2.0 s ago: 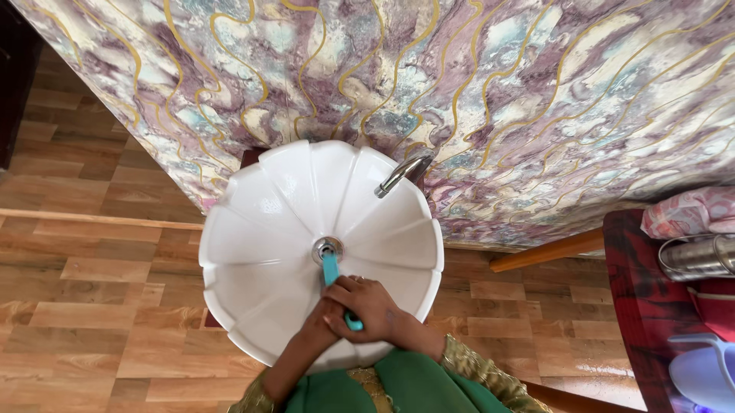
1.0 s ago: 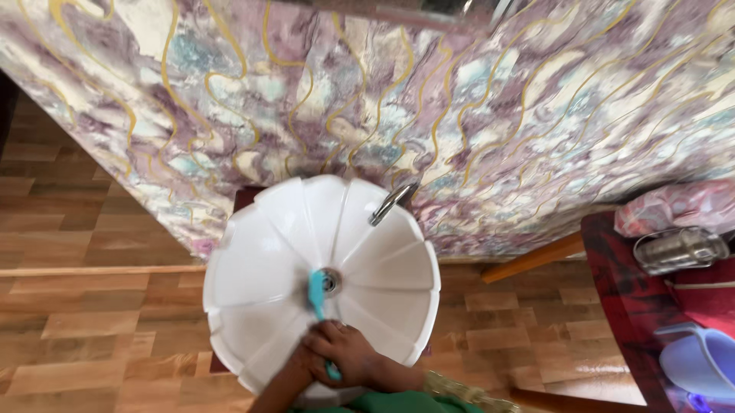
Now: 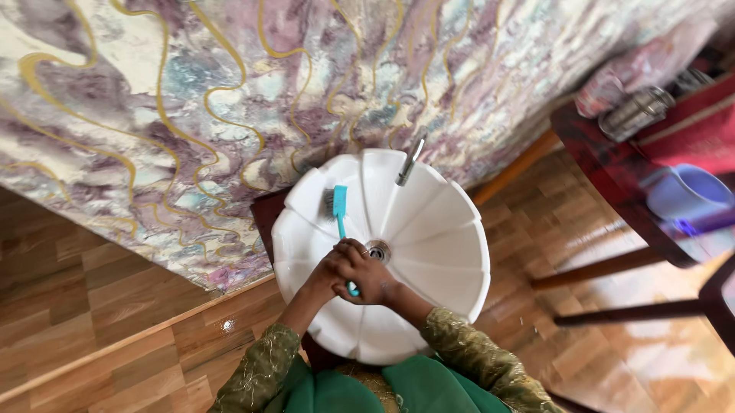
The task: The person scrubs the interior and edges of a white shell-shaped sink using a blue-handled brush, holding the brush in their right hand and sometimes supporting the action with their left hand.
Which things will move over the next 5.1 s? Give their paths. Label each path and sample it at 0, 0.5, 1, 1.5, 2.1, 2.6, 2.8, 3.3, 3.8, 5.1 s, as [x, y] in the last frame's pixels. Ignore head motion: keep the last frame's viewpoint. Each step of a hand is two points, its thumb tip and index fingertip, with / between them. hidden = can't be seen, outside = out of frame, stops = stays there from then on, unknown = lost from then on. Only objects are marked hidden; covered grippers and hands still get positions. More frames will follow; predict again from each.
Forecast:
turquoise scrub brush: [342, 231] [348, 216] [371, 234] [414, 242] [419, 254] [376, 270] [399, 332] [348, 306] [346, 302] [405, 301]
left hand: [358, 279]/[363, 261] [366, 267]/[371, 244] [389, 277]/[397, 253] [427, 282]/[437, 257] [409, 303]/[423, 285] [392, 309]/[397, 296] [397, 338]/[402, 325] [382, 342]/[385, 335] [363, 338]/[370, 325] [402, 311]/[405, 296]
right hand: [338, 287]/[329, 261] [353, 274]/[344, 250] [377, 292]/[364, 262] [402, 299]/[396, 270] [393, 305]/[395, 274] [372, 307]/[371, 281] [382, 327]/[382, 302] [377, 330]/[370, 302] [358, 329]/[351, 299] [396, 303]/[388, 287]

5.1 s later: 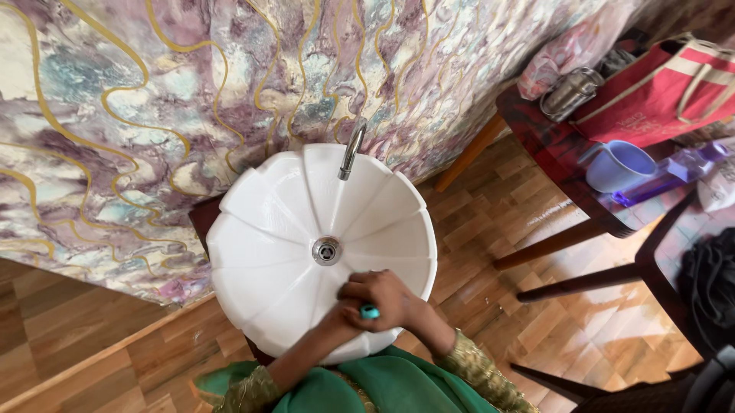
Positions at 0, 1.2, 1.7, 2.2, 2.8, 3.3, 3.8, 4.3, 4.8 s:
turquoise scrub brush: [369, 311] [324, 317] [290, 285] [277, 261] [302, 267] [343, 278] [365, 267] [380, 248] [374, 234]
left hand: [371, 320]/[373, 303] [363, 335]/[361, 327] [323, 323]/[326, 310] [300, 298]/[310, 284] [322, 302]/[329, 287] [351, 312]/[356, 295] [363, 311]/[367, 297] [376, 302]/[386, 278] [377, 288]/[388, 267]
right hand: [352, 318]/[343, 301] [352, 341]/[337, 324] [291, 330]/[282, 301] [255, 306]/[252, 277] [277, 307]/[274, 289] [318, 318]/[316, 301] [344, 299]/[352, 283] [349, 297]/[354, 272] [359, 288]/[352, 264]

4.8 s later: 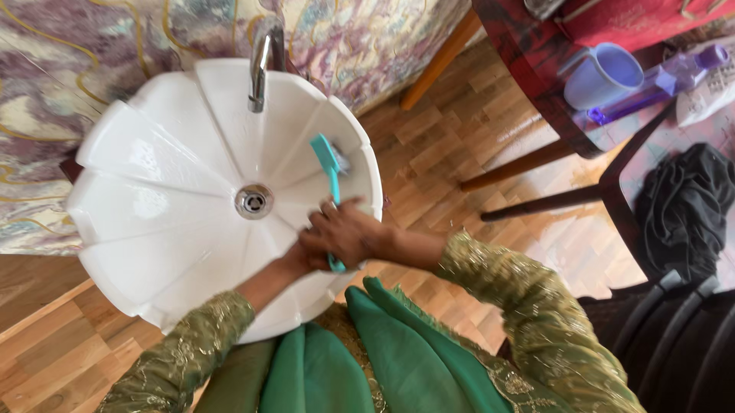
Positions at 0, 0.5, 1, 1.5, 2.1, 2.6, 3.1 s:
turquoise scrub brush: [335, 192] [346, 190] [332, 164] [319, 157] [293, 172] [271, 185] [264, 187]
left hand: [344, 253]/[355, 229] [356, 245]/[365, 222] [343, 224]/[351, 203] [334, 213]/[342, 191] [306, 216]/[311, 199] [288, 215]/[296, 203] [276, 193]/[282, 184]
right hand: [320, 262]/[309, 235] [334, 253]/[322, 233] [312, 237]/[305, 214] [302, 236]/[293, 207] [295, 241]/[275, 206] [275, 254]/[258, 215] [261, 256]/[245, 217]

